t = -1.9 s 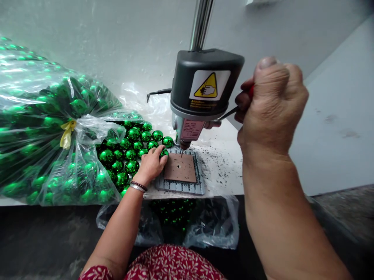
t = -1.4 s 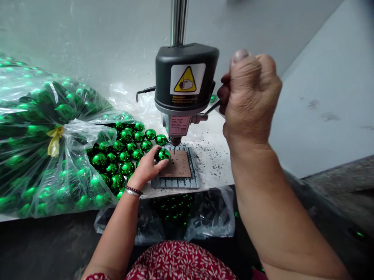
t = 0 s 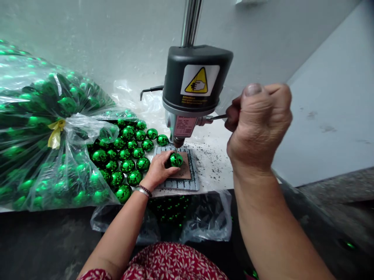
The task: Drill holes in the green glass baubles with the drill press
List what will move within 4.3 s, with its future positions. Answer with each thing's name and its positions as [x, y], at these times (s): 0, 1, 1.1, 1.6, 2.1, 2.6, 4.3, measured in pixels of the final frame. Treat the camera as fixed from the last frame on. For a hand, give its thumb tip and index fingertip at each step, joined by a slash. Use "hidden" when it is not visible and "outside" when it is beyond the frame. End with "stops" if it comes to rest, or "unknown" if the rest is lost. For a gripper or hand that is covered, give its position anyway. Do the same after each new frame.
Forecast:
green glass bauble: [175, 160] [176, 160] [176, 161] [176, 161] [175, 161] [175, 161] [172, 180]
drill press lever with red knob: [228, 116] [230, 124] [228, 124] [227, 123] [226, 122] [225, 126] [226, 106]
left hand: [177, 169]/[174, 151] [178, 168]/[175, 154] [178, 168]/[175, 154] [180, 166]/[175, 152] [179, 166]/[175, 153] [179, 166]/[174, 152] [178, 192]/[171, 170]
right hand: [256, 88]/[246, 109] [244, 118]/[234, 125] [241, 120]/[234, 126] [245, 113]/[234, 124] [249, 101]/[238, 118] [243, 118]/[233, 128] [249, 55]/[243, 81]

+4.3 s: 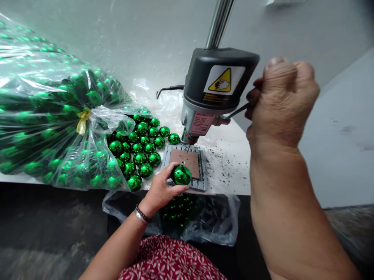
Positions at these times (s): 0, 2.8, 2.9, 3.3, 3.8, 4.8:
green glass bauble: [182, 175] [146, 172] [146, 170] [168, 163] [179, 156] [186, 158]
left hand: [187, 187]/[182, 166] [141, 171]/[146, 170] [141, 170]/[148, 168] [170, 167]/[164, 155] [184, 160]/[178, 149] [189, 166]/[187, 150]
right hand: [279, 56]/[269, 82] [283, 64]/[265, 79] [283, 64]/[268, 83] [287, 61]/[265, 89] [287, 59]/[272, 86] [284, 79]/[271, 101]

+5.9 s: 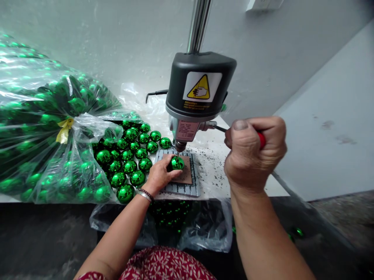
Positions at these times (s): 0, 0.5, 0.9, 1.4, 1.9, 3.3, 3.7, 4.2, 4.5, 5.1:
green glass bauble: [177, 163] [177, 164] [177, 164] [174, 164] [168, 173] hidden hidden hidden hidden hidden
green glass bauble: [125, 194] [125, 194] [125, 194] [125, 194] [125, 194] hidden [136, 176] [166, 162] [171, 162] [174, 162]
drill press lever with red knob: [227, 131] [224, 139] [222, 140] [229, 108] stops
left hand: [181, 171]/[176, 155] [180, 172]/[176, 156] [180, 172]/[176, 156] [179, 170]/[175, 159] [168, 174]/[171, 172] unknown
right hand: [238, 124]/[234, 133] [233, 143]/[228, 148] [236, 146]/[227, 152] [245, 59]/[238, 87] [237, 56]/[242, 80] [241, 57]/[246, 80] [241, 58]/[244, 79] [242, 55]/[245, 79] [240, 55]/[247, 78] [242, 53]/[248, 77]

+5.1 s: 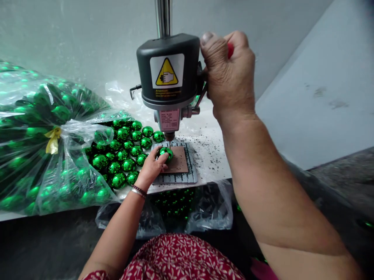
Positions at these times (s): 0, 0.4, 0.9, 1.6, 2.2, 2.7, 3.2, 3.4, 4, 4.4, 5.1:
green glass bauble: [165, 155] [166, 154] [164, 154] [171, 156] [171, 155] [171, 155] [171, 156] [171, 156] [170, 165] [175, 185] [172, 200]
drill press lever with red knob: [205, 89] [205, 89] [205, 89] [206, 87] [206, 109] [205, 115] [203, 121] [202, 126] [206, 88] [205, 90] [204, 93]
left hand: [167, 154]/[164, 147] [169, 155]/[165, 147] [166, 151]/[162, 148] [176, 160]/[171, 148] [176, 162]/[171, 148] [177, 162]/[172, 149] [176, 162]/[171, 149] [176, 162]/[171, 150] [176, 173]/[172, 158] [179, 198]/[175, 171] [173, 204]/[171, 180]
right hand: [205, 32]/[217, 57] [205, 31]/[217, 57] [206, 34]/[216, 58] [206, 32]/[214, 58] [219, 81]/[218, 106] [214, 103]/[209, 116] [214, 120]/[211, 129] [213, 128]/[210, 137] [206, 34]/[210, 65] [208, 36]/[214, 64] [209, 37]/[212, 62]

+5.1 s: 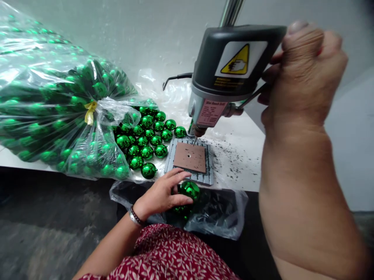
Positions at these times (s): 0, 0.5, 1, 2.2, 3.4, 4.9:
green glass bauble: [148, 170] [154, 169] [161, 160] [190, 151] stops
drill press lever with red knob: [262, 89] [262, 88] [264, 86] [271, 85] [268, 106] [269, 87]
left hand: [188, 196]/[189, 174] [158, 173]/[156, 162] [162, 157]/[160, 151] [194, 158]/[192, 145] [195, 155]/[191, 146] [196, 160]/[191, 148]
right hand: [302, 21]/[288, 54] [304, 19]/[294, 54] [302, 18]/[289, 54] [310, 10]/[298, 56] [288, 87]/[275, 104] [297, 31]/[285, 67]

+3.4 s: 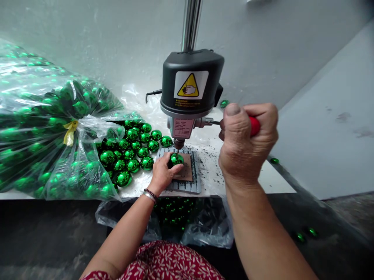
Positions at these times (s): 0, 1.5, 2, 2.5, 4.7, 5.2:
green glass bauble: [176, 161] [176, 163] [173, 186] hidden hidden hidden
green glass bauble: [147, 163] [147, 163] [147, 163] [153, 163] [177, 161] [177, 162]
drill press lever with red knob: [223, 123] [224, 105] hidden hidden hidden [221, 123]
left hand: [181, 165]/[177, 156] [182, 169]/[176, 158] [149, 169]/[147, 157] [155, 168]/[150, 155] [180, 170]/[177, 153] [180, 171]/[177, 153]
right hand: [231, 109]/[229, 120] [231, 63]/[233, 88] unknown

